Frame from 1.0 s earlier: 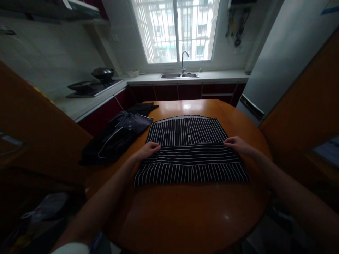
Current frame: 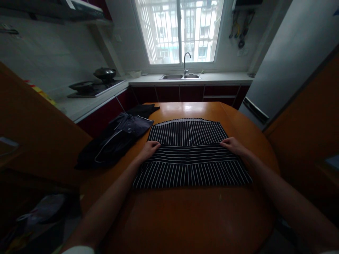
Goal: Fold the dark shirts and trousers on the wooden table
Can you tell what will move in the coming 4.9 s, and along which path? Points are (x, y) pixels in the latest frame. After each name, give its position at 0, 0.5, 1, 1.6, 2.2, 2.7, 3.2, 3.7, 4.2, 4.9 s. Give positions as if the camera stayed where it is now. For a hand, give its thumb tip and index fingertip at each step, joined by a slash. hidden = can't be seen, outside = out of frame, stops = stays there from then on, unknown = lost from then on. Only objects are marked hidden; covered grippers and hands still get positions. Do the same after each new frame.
black and white striped shirt: (191, 153) (189, 152) (190, 150) (191, 150) (190, 151) (190, 165) (192, 162) (191, 162) (190, 164) (191, 166)
left hand: (162, 145)/(161, 148) (161, 141)/(161, 143) (177, 148)/(178, 139) (162, 149)/(160, 142) (139, 182)/(152, 174) (122, 204)/(138, 193) (190, 168)/(192, 157) (167, 161)/(165, 151) (140, 194)/(147, 176) (129, 198)/(140, 191)
right hand: (219, 144)/(221, 148) (217, 138)/(218, 142) (202, 143)/(202, 137) (218, 142)/(219, 135) (246, 175)/(237, 172) (256, 202)/(248, 195) (192, 170)/(190, 157) (219, 159)/(221, 150) (237, 184)/(230, 171) (253, 201)/(241, 191)

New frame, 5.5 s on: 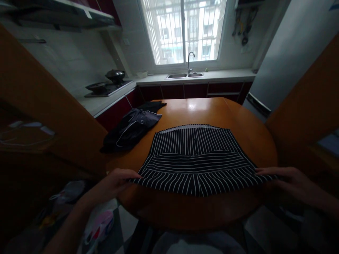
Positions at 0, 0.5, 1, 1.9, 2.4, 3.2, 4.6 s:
black and white striped shirt: (196, 160) (197, 151) (194, 147) (195, 147) (193, 147) (194, 146) (198, 148)
left hand: (135, 181)/(142, 179) (148, 138)/(148, 141) (156, 131)/(155, 134) (180, 140)/(177, 133) (169, 144)/(168, 136) (154, 165)/(166, 157) (167, 137)/(163, 138)
right hand: (269, 178)/(257, 174) (243, 131)/(243, 132) (229, 127)/(231, 126) (207, 135)/(208, 129) (218, 137)/(218, 130) (238, 159)/(229, 152) (228, 130)/(230, 130)

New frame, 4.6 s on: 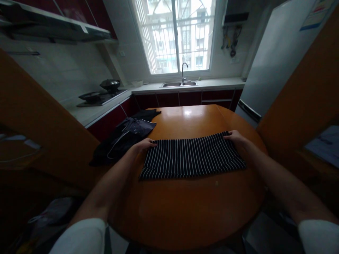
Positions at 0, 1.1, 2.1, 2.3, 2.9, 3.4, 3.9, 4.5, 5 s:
black and white striped shirt: (193, 157) (191, 155) (186, 155) (187, 156) (186, 154) (176, 157) (178, 155) (171, 158) (169, 159)
left hand: (162, 146)/(158, 147) (163, 147)/(159, 142) (193, 152)/(192, 144) (199, 156)/(198, 147) (200, 152)/(199, 144) (187, 147)/(189, 139) (190, 144)/(190, 132) (153, 159)/(153, 147) (150, 159)/(152, 148)
right hand: (222, 137)/(224, 136) (215, 140)/(218, 134) (230, 145)/(232, 141) (231, 144)/(232, 142) (219, 137)/(217, 135) (192, 148)/(187, 142) (206, 135)/(203, 133) (180, 137)/(180, 138) (180, 138)/(181, 138)

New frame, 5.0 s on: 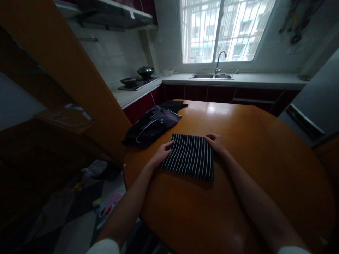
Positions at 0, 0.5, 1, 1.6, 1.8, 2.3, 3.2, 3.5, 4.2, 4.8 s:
black and white striped shirt: (190, 156) (191, 156) (191, 157) (191, 156) (190, 156) (189, 156) (241, 143) (272, 136) (278, 132) (275, 135)
left hand: (171, 151)/(174, 141) (189, 144)/(188, 137) (188, 145)/(188, 137) (186, 143)/(186, 136) (179, 139)/(179, 134) (170, 150)/(169, 150) (218, 139)/(215, 140) (248, 134)/(245, 134) unknown
right hand: (205, 137)/(205, 137) (209, 137)/(208, 137) (196, 144)/(199, 138) (196, 163)/(196, 152) (209, 166)/(209, 155) (212, 154)/(212, 156) (259, 144)/(258, 144) (300, 135)/(296, 136) (278, 138)/(285, 135) (239, 150)/(239, 143)

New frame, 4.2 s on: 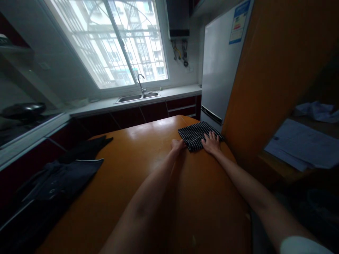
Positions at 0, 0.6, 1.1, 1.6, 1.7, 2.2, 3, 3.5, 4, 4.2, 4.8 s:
navy polo shirt with white trim: (56, 188) (56, 188) (56, 188) (56, 188) (56, 188) (52, 205) (64, 199) (71, 196) (111, 202) (125, 206) (133, 194)
right hand: (202, 139)/(205, 134) (179, 169)/(179, 160) (158, 176)/(160, 167) (159, 177)/(161, 168) (159, 177)/(160, 168) (158, 177)/(160, 169) (158, 177)/(159, 169) (158, 176)/(159, 169) (158, 173)/(157, 170) (155, 175)/(154, 170) (136, 171)/(136, 172)

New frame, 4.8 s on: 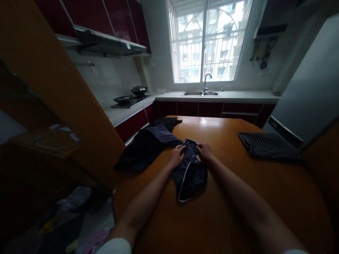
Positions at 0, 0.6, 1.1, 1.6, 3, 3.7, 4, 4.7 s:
navy polo shirt with white trim: (186, 162) (221, 171) (204, 170) (206, 172) (211, 173) (212, 168) stops
left hand: (183, 153)/(187, 147) (214, 160)/(222, 155) (164, 159)/(166, 154) (188, 223)/(199, 207) (200, 193)/(208, 193) (203, 178)/(206, 179) (199, 170)/(199, 172) (196, 197)/(204, 190)
right hand: (197, 147)/(196, 147) (263, 170)/(259, 168) (271, 175)/(264, 170) (229, 209)/(222, 199) (206, 203)/(206, 194) (208, 188)/(209, 187) (213, 186)/(208, 182) (214, 199)/(211, 198)

